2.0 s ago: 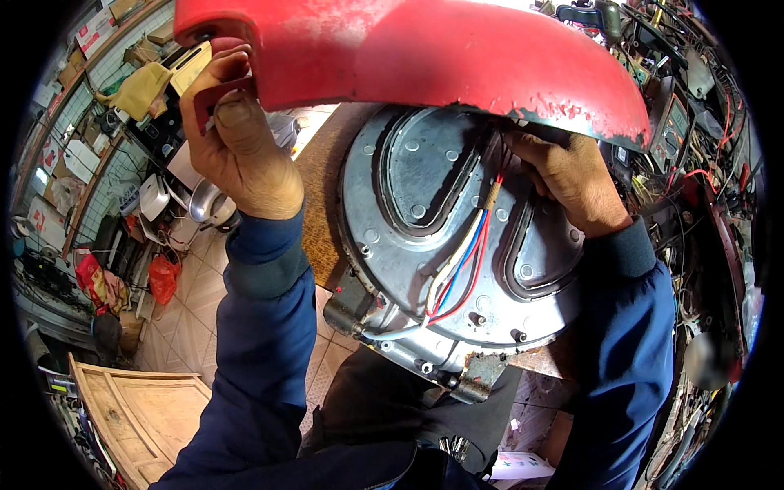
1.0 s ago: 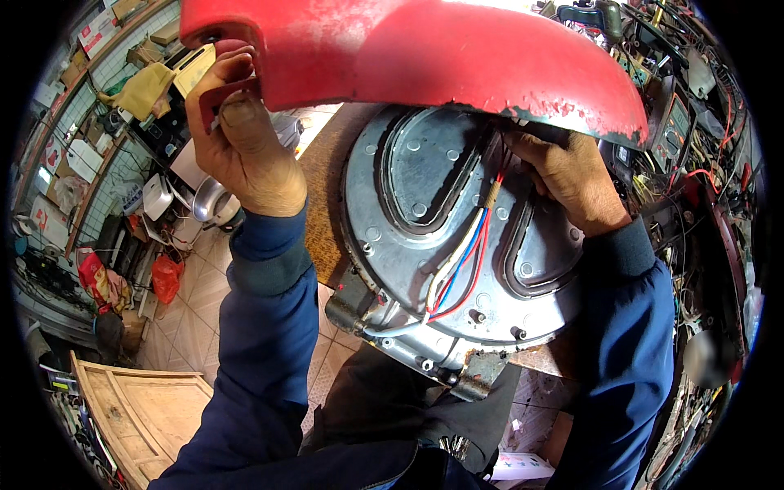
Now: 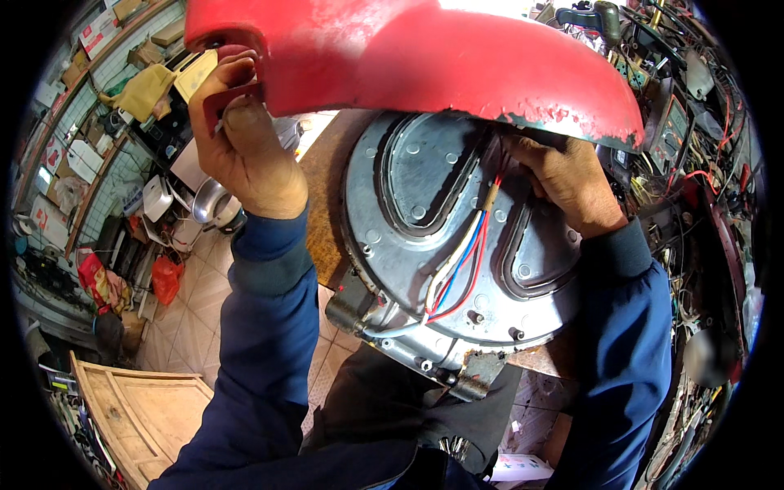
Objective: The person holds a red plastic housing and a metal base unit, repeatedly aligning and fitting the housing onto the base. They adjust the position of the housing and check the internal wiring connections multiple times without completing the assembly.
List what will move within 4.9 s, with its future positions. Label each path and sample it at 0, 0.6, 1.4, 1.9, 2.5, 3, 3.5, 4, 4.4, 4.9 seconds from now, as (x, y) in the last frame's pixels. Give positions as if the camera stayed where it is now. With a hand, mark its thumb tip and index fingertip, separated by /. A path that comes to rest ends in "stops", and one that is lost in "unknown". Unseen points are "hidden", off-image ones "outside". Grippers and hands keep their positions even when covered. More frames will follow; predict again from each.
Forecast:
red plastic housing: (413, 61) (414, 62) (414, 61) (418, 71) (422, 80) (415, 75) (404, 69) (414, 74) stops
left hand: (231, 102)/(242, 64) (230, 112)/(239, 70) (230, 109)/(240, 69) (227, 115)/(237, 72) (223, 121)/(235, 75) (227, 119)/(239, 77) (226, 117)/(236, 69) (225, 118)/(240, 71) (222, 125)/(240, 74) (228, 120)/(241, 77)
right hand: (512, 144)/(513, 135) (513, 145)/(512, 136) (511, 143)/(511, 133) (510, 145)/(510, 149) (514, 143)/(522, 164) (530, 146)/(536, 171) (532, 158)/(532, 155) (524, 161)/(512, 143) stops

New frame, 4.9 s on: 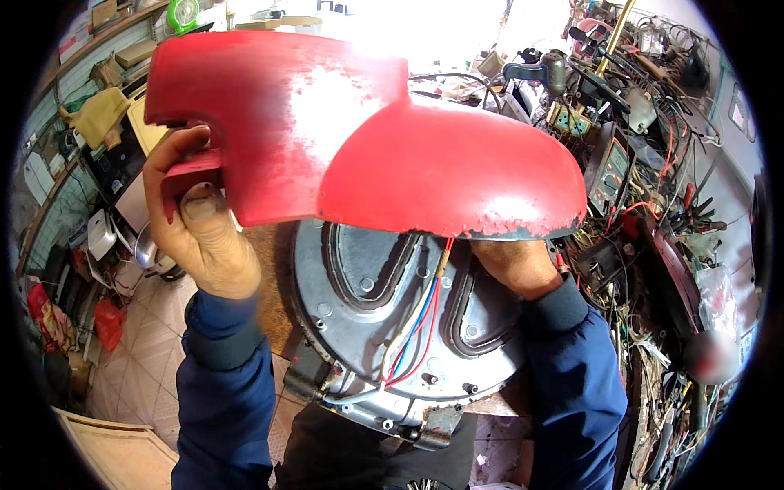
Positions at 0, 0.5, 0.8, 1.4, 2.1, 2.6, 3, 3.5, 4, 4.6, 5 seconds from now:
red plastic housing: (370, 149) (366, 151) (372, 168) (376, 187) (379, 184) (376, 167) (368, 150) (377, 164) (385, 163) (376, 159) (377, 156)
left hand: (187, 194)/(197, 136) (188, 188)/(195, 138) (189, 201)/(187, 146) (193, 184)/(181, 157) (149, 187)/(156, 172) (190, 173)/(170, 138) (190, 190)/(194, 134) (184, 193)/(190, 144) (183, 200)/(181, 141) (187, 200)/(191, 140) (190, 203)/(192, 137)
right hand: (472, 221)/(460, 208) (476, 225)/(460, 200) (530, 238)/(524, 230) (545, 229)/(543, 226) (543, 233)/(540, 229) (541, 228)/(539, 224) (543, 228)/(541, 223) (540, 231)/(538, 226) stops

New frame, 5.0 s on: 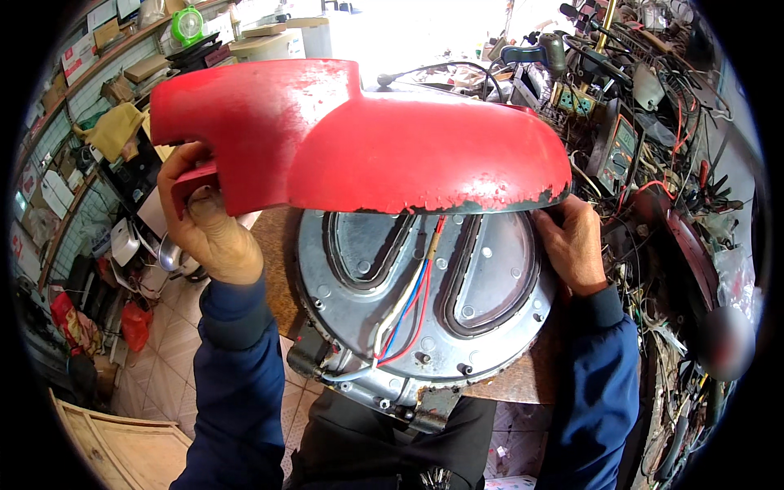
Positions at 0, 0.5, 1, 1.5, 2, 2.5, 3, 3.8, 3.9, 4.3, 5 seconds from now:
red plastic housing: (365, 147) (363, 148) (365, 147) (363, 145) (366, 147) (379, 168) (394, 198) (413, 199) (414, 198) (413, 205) (406, 195)
left hand: (196, 198)/(198, 144) (192, 192)/(195, 145) (195, 193)/(193, 145) (199, 196)/(193, 142) (193, 195)/(192, 144) (214, 205)/(206, 165) (267, 288)/(242, 285) (314, 340)/(269, 316) (310, 332)/(268, 314) (298, 322)/(272, 314) (262, 278)/(232, 233)
right hand: (541, 213)/(541, 207) (542, 213)/(541, 208) (541, 214)/(540, 207) (542, 213)/(541, 207) (542, 211)/(544, 200) (548, 200)/(554, 184) (568, 139)/(565, 136) (516, 121)/(511, 133) (516, 119)/(510, 131) (518, 107)/(516, 138) (548, 165)/(531, 174)

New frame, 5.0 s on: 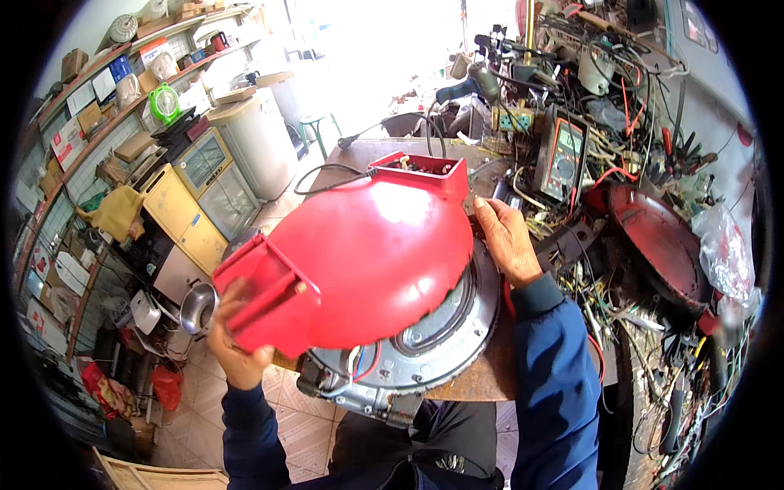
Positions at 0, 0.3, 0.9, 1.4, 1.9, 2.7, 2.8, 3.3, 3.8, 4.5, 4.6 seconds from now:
red plastic housing: (355, 260) (350, 244) (353, 240) (347, 209) (350, 176) (381, 121) (375, 121) (378, 106) (363, 110) (369, 108) (370, 108)
left hand: (268, 335)/(240, 307) (231, 302)/(216, 266) (205, 309)/(216, 296) (159, 269)/(177, 239) (134, 204)/(164, 184) (226, 80)/(214, 63) (221, 79)/(208, 61) (215, 71)/(197, 47) (224, 65)/(225, 54) (243, 69)/(234, 51) (241, 71)/(234, 54)
right hand: (475, 201)/(468, 209) (471, 211)/(463, 215) (482, 198)/(457, 200) (486, 196)/(457, 191) (488, 207)/(475, 183) (486, 213)/(489, 179) (481, 214)/(485, 180) (488, 218)/(497, 181) (484, 222)/(494, 185) (483, 224)/(492, 194) (483, 224)/(493, 194)

